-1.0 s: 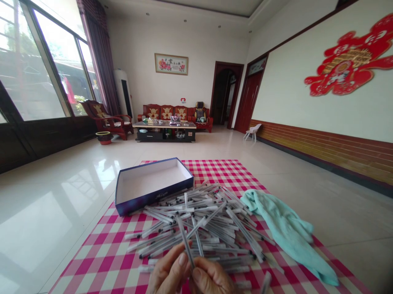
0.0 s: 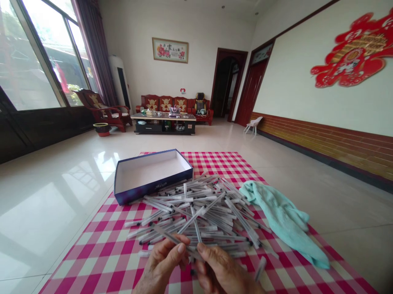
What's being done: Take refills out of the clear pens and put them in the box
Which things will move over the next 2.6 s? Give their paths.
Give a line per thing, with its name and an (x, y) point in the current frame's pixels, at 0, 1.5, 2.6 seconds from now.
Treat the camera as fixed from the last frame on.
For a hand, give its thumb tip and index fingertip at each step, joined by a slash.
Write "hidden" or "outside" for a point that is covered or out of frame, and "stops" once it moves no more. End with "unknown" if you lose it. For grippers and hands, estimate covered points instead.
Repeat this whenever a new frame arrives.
left hand: (184, 243)/(189, 243) (181, 234)/(185, 238) (182, 239)/(185, 240)
right hand: (199, 240)/(199, 273) (191, 252)/(187, 247) (198, 239)/(194, 268)

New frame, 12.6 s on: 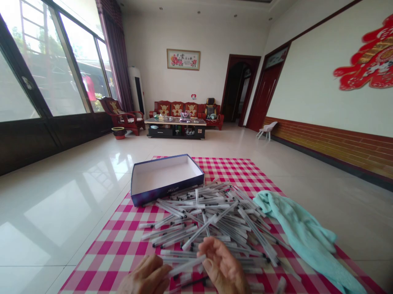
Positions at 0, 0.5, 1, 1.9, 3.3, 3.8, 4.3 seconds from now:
thin black pen refill: (193, 283) hidden hidden (178, 269) hidden hidden hidden
right hand: (209, 257)/(205, 246) (189, 273)/(197, 285) (196, 273)/(199, 276) (190, 272)/(194, 276) (190, 265)/(190, 272) (198, 264)/(195, 266) (197, 251)/(193, 253)

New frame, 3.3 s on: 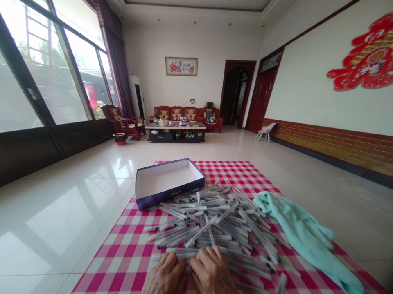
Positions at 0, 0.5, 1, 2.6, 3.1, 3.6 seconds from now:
clear pen: hidden hidden hidden (200, 261) (202, 267) (172, 266)
left hand: (181, 272)/(183, 276) (178, 281)/(182, 267) (183, 269)/(181, 277) unknown
right hand: (194, 264)/(195, 271) (202, 263)/(199, 265) (201, 251)/(197, 252) (210, 249)/(204, 252) (209, 252)/(209, 272) (203, 273)/(193, 271)

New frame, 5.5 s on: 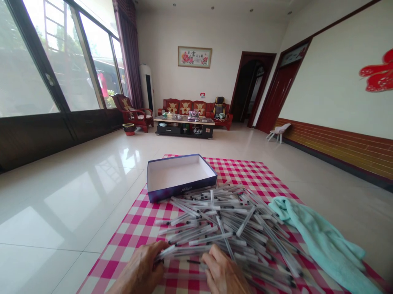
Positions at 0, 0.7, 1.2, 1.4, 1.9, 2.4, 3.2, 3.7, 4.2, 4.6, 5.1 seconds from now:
clear pen: (165, 253) (154, 242) (160, 186) (155, 181) (174, 239) (167, 227) (183, 232) (208, 258) (189, 250) (174, 243) (194, 245)
thin black pen refill: (195, 262) (195, 262) (195, 262) (195, 262) (199, 265) (202, 266) (178, 176) stops
small black pen tip: hidden hidden hidden (191, 193) hidden hidden (194, 177) stops
translucent pen cap: (170, 249) (157, 230) (162, 175) (157, 171) (180, 232) (172, 218) (186, 227) (200, 210) (214, 196) hidden hidden
left hand: (155, 265)/(170, 253) (167, 256)/(172, 253) (173, 185)/(172, 187) (168, 178)/(168, 179) (181, 248)/(181, 252) (176, 224)/(171, 240) (184, 233)/(184, 246) (205, 260)/(208, 262) unknown
right hand: (214, 270)/(204, 270) (219, 264)/(213, 262) (205, 232)/(203, 237) (195, 196)/(193, 199) (207, 230)/(203, 235) (213, 258)/(210, 262) (187, 213)/(187, 228) (211, 249)/(210, 266) (219, 193)/(214, 197) (188, 178)/(187, 178) (192, 265)/(190, 256)

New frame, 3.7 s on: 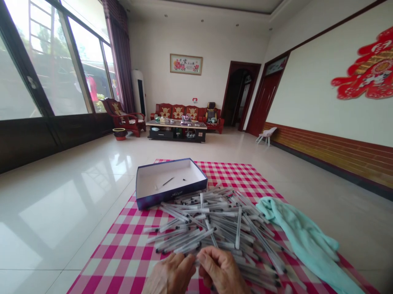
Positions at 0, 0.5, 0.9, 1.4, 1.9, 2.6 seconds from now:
clear pen: (196, 263) (177, 256) (161, 250) (181, 251) (205, 239) (207, 244)
translucent pen cap: (188, 214) (201, 199) hidden hidden hidden hidden
right hand: (197, 253)/(197, 271) (206, 197)/(202, 200) (178, 183)/(177, 183) (179, 271)/(178, 262) (203, 239)/(201, 240) (200, 245)/(199, 249)

